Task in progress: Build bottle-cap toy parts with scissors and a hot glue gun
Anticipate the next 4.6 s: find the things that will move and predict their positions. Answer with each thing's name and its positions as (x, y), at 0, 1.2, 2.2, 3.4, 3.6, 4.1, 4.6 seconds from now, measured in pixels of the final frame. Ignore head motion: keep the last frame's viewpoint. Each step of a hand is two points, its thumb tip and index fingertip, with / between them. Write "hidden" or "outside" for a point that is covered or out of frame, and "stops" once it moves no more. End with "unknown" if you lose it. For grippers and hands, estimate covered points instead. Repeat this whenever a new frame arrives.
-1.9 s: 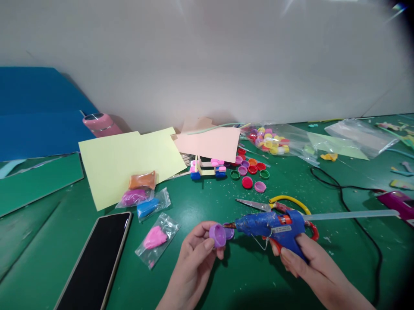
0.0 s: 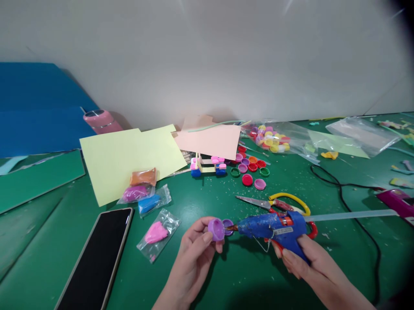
blue hot glue gun: (281, 228) (283, 234) (284, 237) (279, 224) (279, 224) (283, 235) (286, 235)
right hand: (281, 247)/(276, 253) (284, 254)/(279, 263) (284, 256)/(277, 262) (278, 244)/(269, 243) (278, 245)/(270, 245) (283, 255)/(281, 266) (285, 255)/(281, 262)

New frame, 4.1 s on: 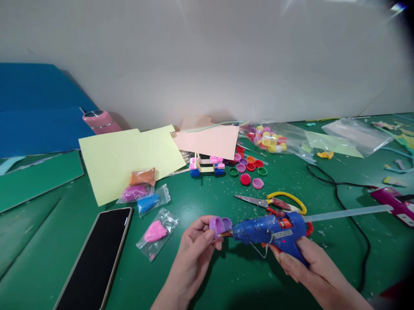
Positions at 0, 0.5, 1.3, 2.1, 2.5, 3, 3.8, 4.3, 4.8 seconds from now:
blue hot glue gun: (279, 231) (282, 231) (302, 181) (302, 186) stops
light purple bottle cap: (217, 226) (216, 227) (211, 223) (207, 221) (211, 223) (215, 225) (222, 228) stops
left hand: (215, 229)/(219, 222) (213, 228)/(218, 222) (206, 223)/(214, 221) (203, 219)/(210, 219) (209, 223)/(214, 220) (216, 225)/(217, 221) (225, 230)/(223, 223) stops
right hand: (279, 251)/(277, 261) (281, 251)/(277, 258) (308, 192)/(308, 189) (228, 237)/(223, 219) (229, 236)/(224, 223) (228, 235)/(226, 214) (229, 243)/(222, 218) stops

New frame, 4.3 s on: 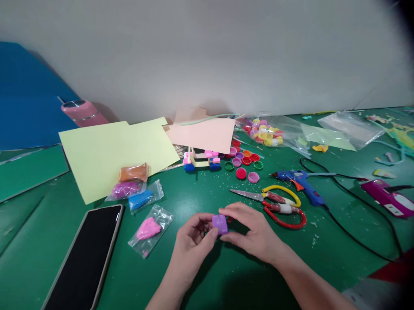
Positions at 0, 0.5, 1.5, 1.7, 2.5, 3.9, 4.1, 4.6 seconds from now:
left hand: (220, 227)/(218, 220) (220, 228)/(218, 222) (215, 226)/(219, 219) (216, 226)/(220, 220) (218, 225)/(222, 220) (219, 229)/(219, 217) (220, 229)/(221, 218) (220, 236)/(222, 219)
right hand: (224, 240)/(217, 214) (223, 240)/(216, 214) (223, 242)/(216, 220) (222, 242)/(215, 222) (222, 241)/(214, 221) (226, 239)/(218, 219) (226, 238)/(218, 219) (230, 233)/(222, 209)

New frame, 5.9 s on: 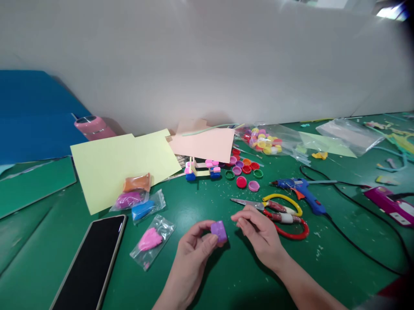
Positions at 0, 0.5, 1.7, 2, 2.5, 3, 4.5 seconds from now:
left hand: (217, 235)/(217, 225) (223, 240)/(217, 228) (218, 233)/(220, 226) (212, 229)/(213, 222) (219, 240)/(217, 222) (221, 245)/(220, 226) (224, 241)/(223, 222)
right hand: (241, 221)/(231, 222) (227, 236)/(217, 221) (227, 245)/(217, 220) (242, 217)/(235, 220) (240, 218)/(246, 238) (230, 242)/(220, 221) (230, 233)/(219, 219)

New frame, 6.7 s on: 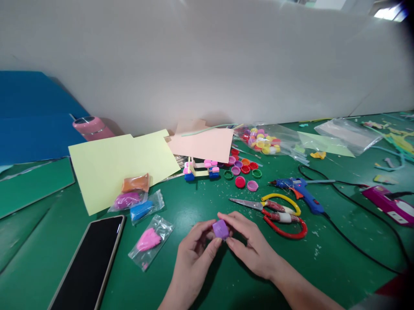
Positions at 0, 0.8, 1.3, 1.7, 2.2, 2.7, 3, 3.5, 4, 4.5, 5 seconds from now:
light purple bottle cap: (218, 230) (211, 227) (214, 231) (220, 234) (216, 238) (217, 241) (219, 242) (222, 245) (222, 243) (210, 236) (218, 246)
darker purple bottle cap: (224, 228) (217, 224) (219, 228) (225, 231) (223, 237) (220, 235) (224, 238) (226, 238) (222, 235) (216, 234) (222, 242)
left hand: (219, 239)/(219, 223) (214, 239)/(211, 221) (211, 242)/(212, 226) (215, 244)/(220, 231) (225, 248)/(222, 227) (224, 247)/(223, 229) (219, 249)/(227, 232) (223, 249)/(230, 232) (226, 249)/(223, 229) (221, 240)/(217, 230) (226, 253)/(226, 236)
right hand: (228, 240)/(215, 216) (216, 237)/(216, 243) (245, 209)/(245, 221) (228, 246)/(221, 214) (222, 250)/(216, 229) (227, 239)/(220, 219) (220, 246)/(217, 232) (226, 238)/(219, 236) (236, 215)/(234, 232) (228, 232)/(223, 228) (225, 239)/(220, 242)

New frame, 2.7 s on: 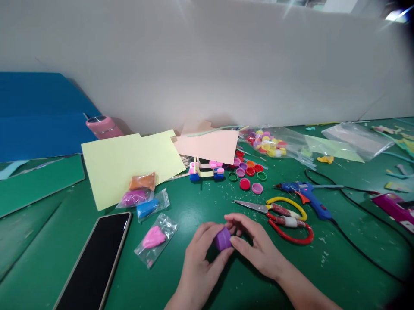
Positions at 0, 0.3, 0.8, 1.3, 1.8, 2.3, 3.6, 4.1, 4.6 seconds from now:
light purple bottle cap: (223, 242) (224, 243) (227, 245) (227, 244) (216, 236) (222, 247) (222, 249) (222, 250) (222, 243)
darker purple bottle cap: (225, 236) (229, 238) (231, 239) (227, 236) (221, 234) (227, 242) (227, 246) (227, 247) (228, 241)
left hand: (229, 248)/(228, 229) (224, 250)/(232, 233) (227, 250)/(235, 233) (231, 250)/(229, 230) (227, 241)/(222, 231) (231, 254)/(230, 237) (228, 253)/(229, 244) (227, 255)/(231, 245) (231, 251)/(225, 230)
right hand: (232, 240)/(226, 220) (225, 247)/(223, 233) (231, 239)/(224, 237) (242, 217)/(239, 234) (234, 233)/(228, 229) (230, 240)/(225, 243) (234, 241)/(227, 245) (235, 241)/(229, 247) (247, 229)/(244, 238)

